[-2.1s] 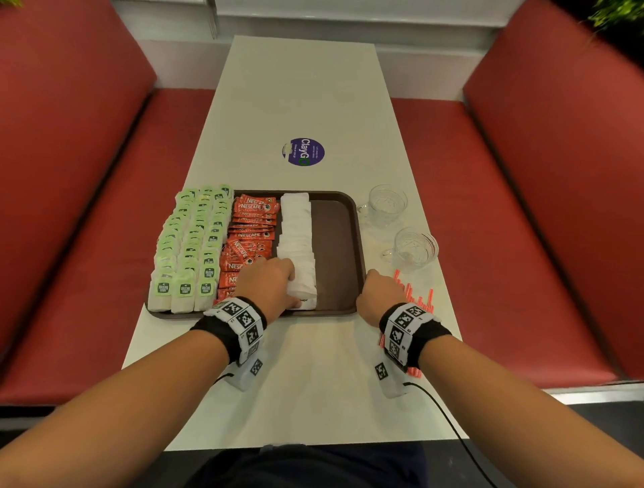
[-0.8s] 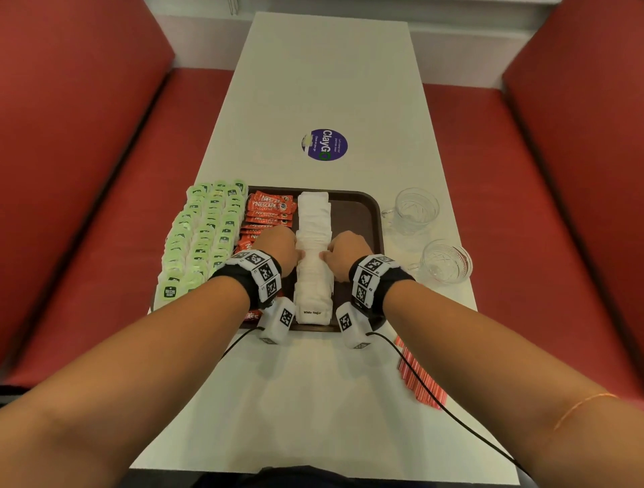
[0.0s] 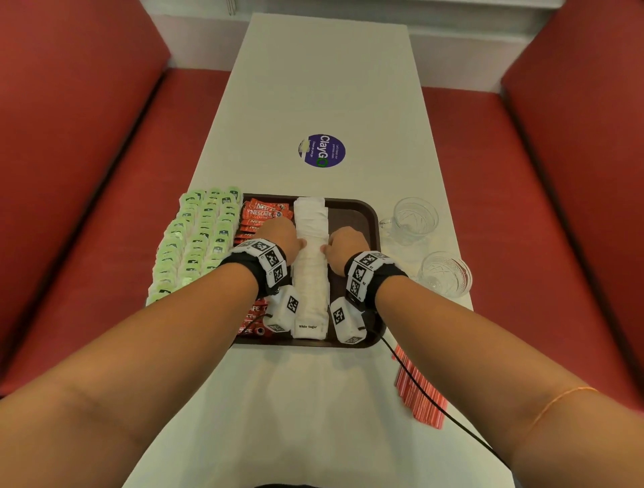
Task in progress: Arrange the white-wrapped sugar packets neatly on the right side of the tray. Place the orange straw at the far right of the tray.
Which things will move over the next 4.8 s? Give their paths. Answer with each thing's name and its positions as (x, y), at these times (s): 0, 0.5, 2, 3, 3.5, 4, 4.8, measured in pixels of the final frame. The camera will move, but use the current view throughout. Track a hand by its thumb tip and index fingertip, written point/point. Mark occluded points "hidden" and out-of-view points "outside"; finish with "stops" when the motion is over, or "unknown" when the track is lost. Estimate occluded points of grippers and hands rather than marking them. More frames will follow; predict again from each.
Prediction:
bunch of orange straws: (413, 387) (413, 387) (413, 387) (442, 384) (427, 378) (424, 370) (434, 346)
bunch of orange straws: (423, 392) (423, 392) (423, 392) (416, 398) (401, 392) stops
left hand: (303, 240)/(287, 246) (306, 291)/(281, 291) (416, 336)/(401, 319) (420, 375)/(422, 348) (404, 374)/(397, 358) (403, 364)/(392, 355) (415, 346)/(398, 339)
right hand: (324, 247)/(334, 255) (307, 290)/(337, 300) (463, 354)/(448, 324) (439, 387)/(438, 348) (424, 375)/(414, 354) (420, 362)/(418, 355) (417, 343)/(412, 334)

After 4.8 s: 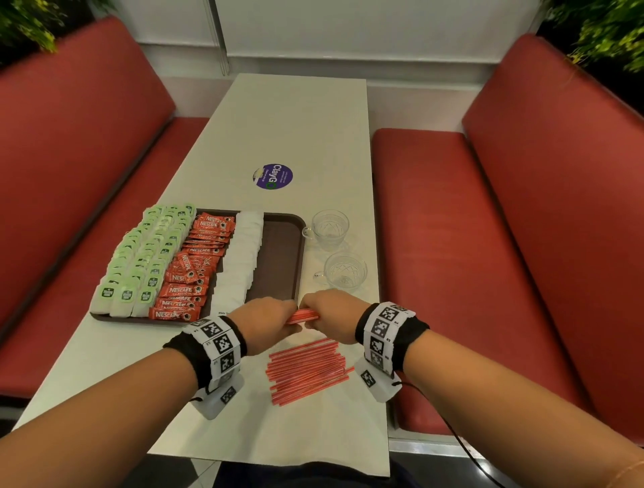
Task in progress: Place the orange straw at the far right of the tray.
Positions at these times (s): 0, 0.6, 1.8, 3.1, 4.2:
bunch of orange straws: (302, 316) (277, 280) (258, 283) (292, 253) (286, 250)
left hand: (303, 325)/(292, 320) (289, 291)/(280, 262) (273, 292)/(259, 292) (297, 247)/(282, 243) (301, 392)/(297, 352)
right hand: (304, 321)/(305, 316) (278, 259)/(282, 279) (261, 261)/(271, 267) (291, 302)/(297, 301) (322, 379)/(319, 345)

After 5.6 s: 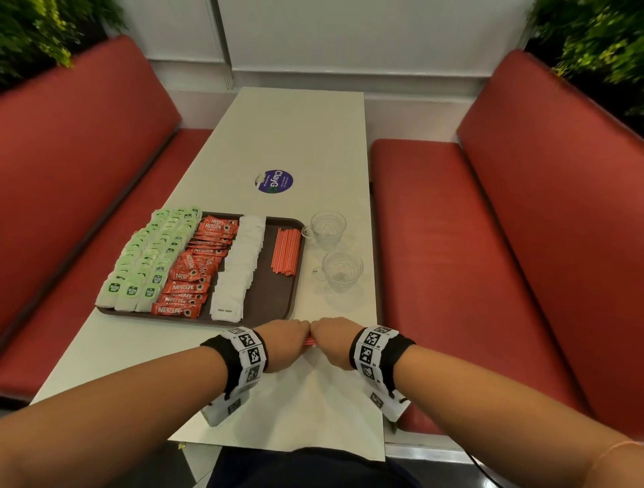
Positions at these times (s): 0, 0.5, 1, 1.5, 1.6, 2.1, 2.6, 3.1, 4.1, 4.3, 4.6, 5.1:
bunch of orange straws: (309, 342) (294, 292) (272, 274) (269, 259) (268, 258) (261, 295) (271, 296) (280, 281) (279, 287) stops
left hand: (308, 341)/(303, 338) (289, 300)/(283, 296) (282, 284)/(273, 267) (279, 275)/(268, 264) (281, 275)/(271, 265) (276, 301)/(260, 304) (281, 297)/(267, 294) (288, 286)/(271, 282) (276, 216)/(272, 211) (278, 213)/(277, 215) (281, 219)/(278, 224) (275, 245)/(268, 248)
right hand: (329, 345)/(320, 339) (300, 261)/(312, 280) (277, 256)/(293, 279) (282, 242)/(287, 259) (280, 241)/(285, 256) (266, 275)/(279, 282) (298, 306)/(303, 297) (292, 303)/(300, 298) (292, 303)/(299, 299) (294, 311)/(299, 299) (293, 304)/(297, 298) (295, 303)/(297, 298)

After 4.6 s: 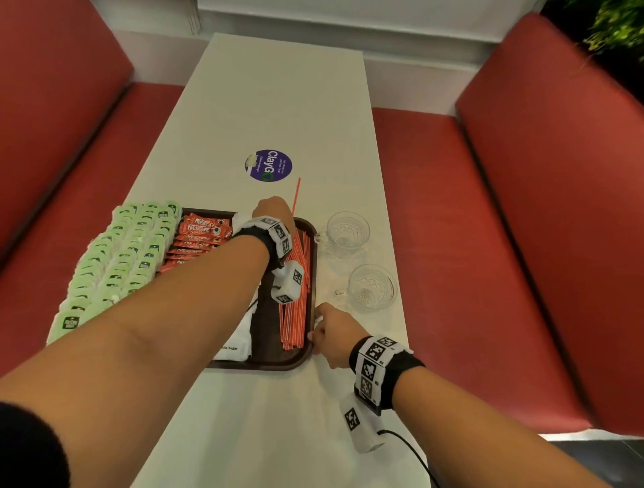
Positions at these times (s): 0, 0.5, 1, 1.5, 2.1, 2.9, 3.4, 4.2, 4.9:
brown serving tray: (194, 285) (194, 285) (194, 285) (194, 285) (194, 285) (203, 278) (212, 237) (209, 227) (209, 227)
left hand: (286, 222)/(284, 228) (281, 256)/(272, 258) (299, 256)/(286, 253) (305, 309)/(281, 295) (225, 270)/(217, 255) (94, 358)/(87, 280) (128, 300)/(112, 240) (206, 249)/(183, 178) (353, 243)/(346, 201)
right hand: (310, 333)/(313, 321) (313, 331)/(313, 323) (311, 330)/(312, 320) (314, 338)/(315, 323) (291, 342)/(313, 311) (265, 350)/(308, 279) (267, 298)/(307, 239) (280, 276)/(297, 238) (360, 303)/(371, 248)

